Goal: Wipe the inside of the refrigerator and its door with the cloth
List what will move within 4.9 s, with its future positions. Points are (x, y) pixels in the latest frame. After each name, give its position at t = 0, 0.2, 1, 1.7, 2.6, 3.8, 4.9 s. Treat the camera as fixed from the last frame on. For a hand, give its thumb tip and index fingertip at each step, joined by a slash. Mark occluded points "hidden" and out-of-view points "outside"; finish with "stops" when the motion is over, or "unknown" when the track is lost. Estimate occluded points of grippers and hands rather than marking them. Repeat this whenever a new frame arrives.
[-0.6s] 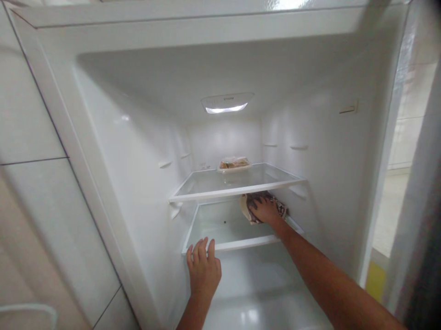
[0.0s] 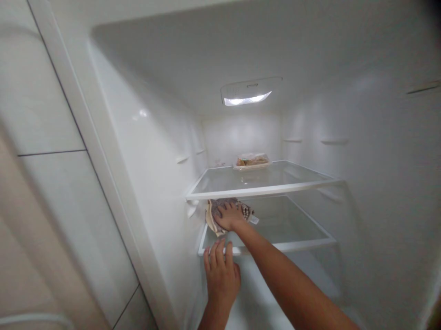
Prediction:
brown and cream patterned cloth: (228, 214) (228, 211) (285, 209) (225, 232) (299, 227) (261, 206) (229, 238)
left hand: (228, 260)/(231, 244) (227, 262)/(230, 244) (227, 266)/(232, 243) (220, 271)/(221, 245) (223, 264)/(224, 246) (223, 264)/(225, 246) (222, 267)/(220, 241)
right hand: (214, 216)/(218, 208) (214, 211)/(217, 206) (275, 211)/(275, 205) (206, 254)/(208, 233) (281, 230)/(287, 216) (250, 209)/(253, 201) (221, 241)/(216, 236)

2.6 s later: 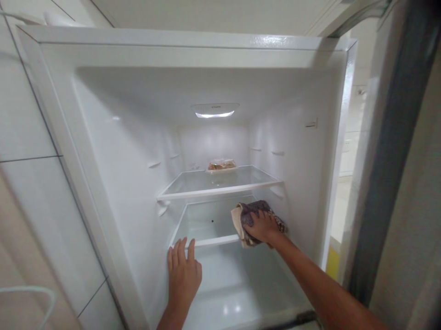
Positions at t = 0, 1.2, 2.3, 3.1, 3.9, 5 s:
brown and cream patterned cloth: (258, 223) (231, 207) (198, 235) hidden (290, 216) (275, 203)
right hand: (244, 226)/(251, 214) (221, 210)/(225, 203) (190, 238)/(187, 235) unknown

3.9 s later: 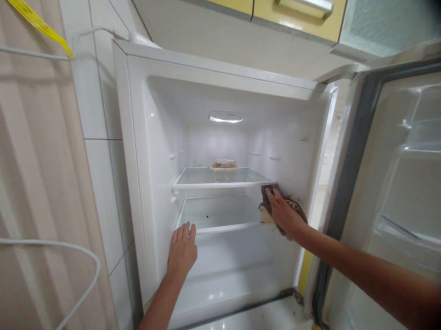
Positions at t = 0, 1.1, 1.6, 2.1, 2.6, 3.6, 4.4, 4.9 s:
brown and cream patterned cloth: (281, 209) (268, 200) (262, 195) (257, 191) (274, 207) (266, 196) (272, 202) (275, 206)
right hand: (276, 213)/(265, 205) (262, 201)/(256, 192) unknown

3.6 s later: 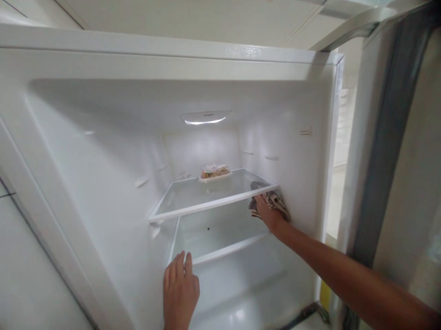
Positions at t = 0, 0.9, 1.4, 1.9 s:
brown and cream patterned cloth: (269, 202) (276, 209) (281, 213) (266, 204)

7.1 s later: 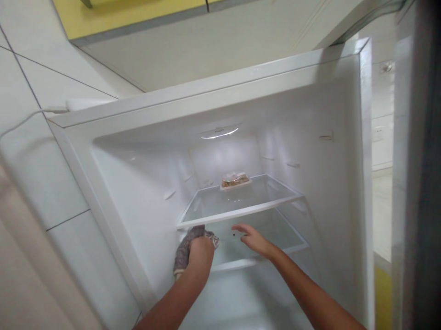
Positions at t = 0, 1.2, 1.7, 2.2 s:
brown and cream patterned cloth: hidden (196, 224) (201, 210) (192, 243)
right hand: (240, 235)/(233, 228) (280, 255)/(272, 245) stops

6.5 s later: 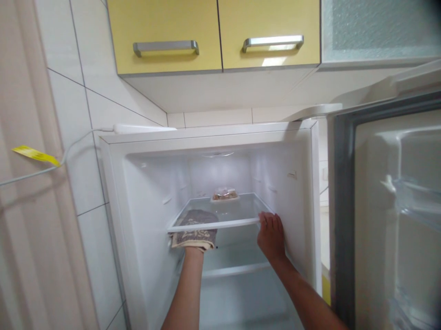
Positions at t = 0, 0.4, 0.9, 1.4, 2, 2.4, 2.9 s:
brown and cream patterned cloth: hidden (192, 235) (194, 234) (191, 230) (186, 247) (228, 221) (241, 219)

